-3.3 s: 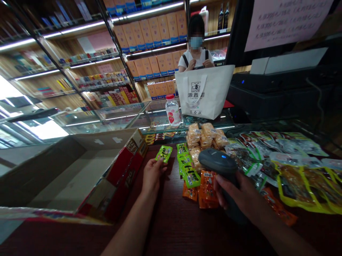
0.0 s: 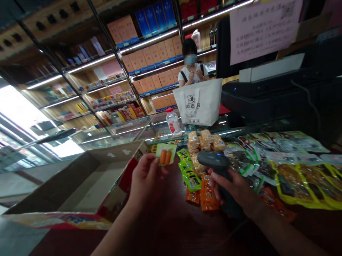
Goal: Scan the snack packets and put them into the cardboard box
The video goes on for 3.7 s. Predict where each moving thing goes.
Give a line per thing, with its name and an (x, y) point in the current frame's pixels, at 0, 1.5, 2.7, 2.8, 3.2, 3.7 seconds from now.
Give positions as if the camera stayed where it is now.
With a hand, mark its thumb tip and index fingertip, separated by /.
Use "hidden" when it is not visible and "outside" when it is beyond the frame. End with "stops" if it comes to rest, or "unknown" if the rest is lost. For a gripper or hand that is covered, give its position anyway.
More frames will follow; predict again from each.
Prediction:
black handheld barcode scanner: (218, 171) (216, 171) (212, 175) (212, 175) (212, 175) (217, 170)
small green snack packet: (166, 154) (176, 155) stops
left hand: (160, 159)/(160, 160) (175, 164)/(170, 167) (174, 164)/(169, 167) (174, 163)/(170, 167) (174, 163)/(169, 167) (172, 160)/(170, 161)
right hand: (211, 172)/(210, 176) (208, 174)/(210, 184) (205, 182)/(210, 189) (205, 182)/(210, 189) (205, 182)/(210, 188) (209, 170)/(213, 184)

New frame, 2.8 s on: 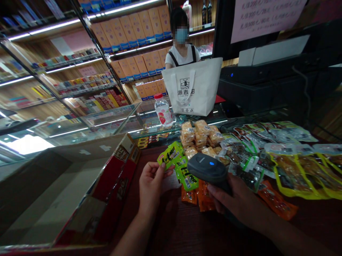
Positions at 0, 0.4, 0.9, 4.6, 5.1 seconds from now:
black handheld barcode scanner: (213, 176) (213, 176) (220, 170) (222, 171) (229, 166)
small green snack packet: hidden hidden hidden (106, 143) (163, 154)
left hand: (166, 163)/(160, 168) (165, 163)/(159, 167) (163, 158)/(160, 159) (105, 138)/(99, 143) (169, 166)/(168, 162)
right hand: (206, 185)/(212, 192) (206, 185)/(211, 190) (211, 171)/(214, 185) (214, 174)/(214, 190) (222, 167)/(217, 179)

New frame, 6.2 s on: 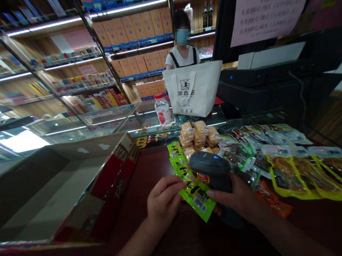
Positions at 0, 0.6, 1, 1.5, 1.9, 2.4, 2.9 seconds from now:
small green snack packet: (197, 196) (197, 196) (166, 160) (166, 158) stops
left hand: (180, 189)/(190, 184) (189, 188)/(185, 189) (164, 167)/(157, 170) (164, 167)/(157, 170) (165, 166)/(160, 170) stops
right hand: (204, 192)/(206, 183) (204, 194)/(207, 186) (210, 175)/(211, 187) (205, 184)/(210, 193) (205, 185)/(209, 191) (205, 185)/(209, 190) (205, 181)/(209, 190)

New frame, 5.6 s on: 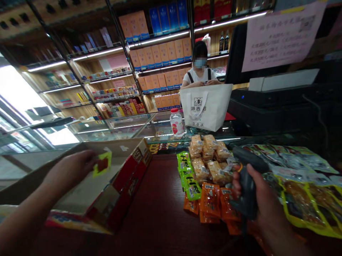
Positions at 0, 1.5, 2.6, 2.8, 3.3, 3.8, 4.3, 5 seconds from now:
black handheld barcode scanner: (248, 174) (223, 181) (221, 185) (219, 187) (225, 183) (233, 179) (234, 179) (221, 183)
small green snack packet: (102, 164) (200, 195) (198, 198) (198, 201) (206, 200) (210, 196) (203, 186) (177, 161)
left hand: (101, 158)/(98, 161) (188, 198)/(192, 199) (193, 196)/(194, 185) (193, 198)/(194, 181) (199, 197)/(194, 185) (207, 205)/(201, 207) (193, 190)/(190, 190) (171, 165)/(169, 165)
right hand: (243, 165)/(236, 170) (208, 191)/(215, 188) (207, 192)/(213, 193) (207, 193)/(212, 199) (212, 196)/(214, 184) (217, 186)/(219, 178) (218, 184)/(219, 179) (214, 182)/(215, 194)

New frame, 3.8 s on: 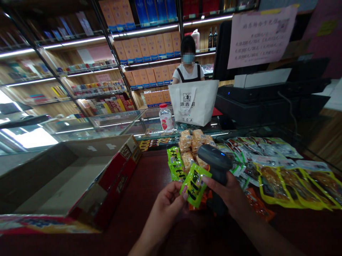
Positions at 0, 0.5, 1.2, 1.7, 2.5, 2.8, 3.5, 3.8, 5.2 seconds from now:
black handheld barcode scanner: (217, 169) (218, 169) (206, 173) (232, 161) (202, 177) (202, 176) (226, 161) (236, 161) (220, 168)
small green snack packet: (195, 185) (189, 177) (165, 156) (166, 156) (171, 158) (172, 158) (175, 155) (175, 156) (167, 155)
left hand: (193, 193)/(189, 197) (181, 181)/(178, 182) (160, 161)/(159, 160) (162, 162)/(159, 163) (167, 164)/(165, 164) (167, 164)/(165, 164) (174, 151)/(173, 150) (172, 149)/(172, 151) unknown
right hand: (202, 176)/(205, 169) (204, 174)/(206, 170) (200, 173)/(201, 183) (224, 154)/(221, 160) (197, 181)/(201, 190) (197, 179)/(201, 189) (222, 155)/(218, 160) (232, 152)/(227, 156) (212, 164)/(212, 173)

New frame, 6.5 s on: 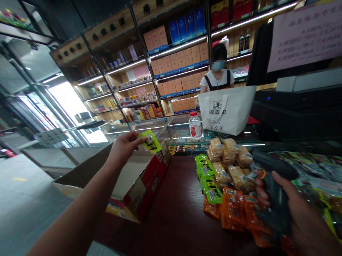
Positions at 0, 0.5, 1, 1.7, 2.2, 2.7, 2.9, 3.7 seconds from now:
black handheld barcode scanner: (275, 181) (241, 172) (234, 179) (250, 175) (247, 175) (231, 184) (232, 184) (235, 181)
small green snack packet: (150, 142) (210, 171) (221, 210) (220, 179) (201, 165) (198, 161) stops
left hand: (149, 139)/(144, 141) (201, 171)/(198, 176) (216, 190)/(213, 193) (211, 183)/(209, 184) (194, 167)/(193, 170) (191, 165)/(191, 167) stops
right hand: (263, 173)/(260, 182) (225, 174)/(230, 178) (221, 190)/(226, 185) (232, 178)/(239, 179) (235, 175)/(235, 184) (224, 189)/(228, 195) (225, 188)/(229, 195) (226, 182)/(231, 192)

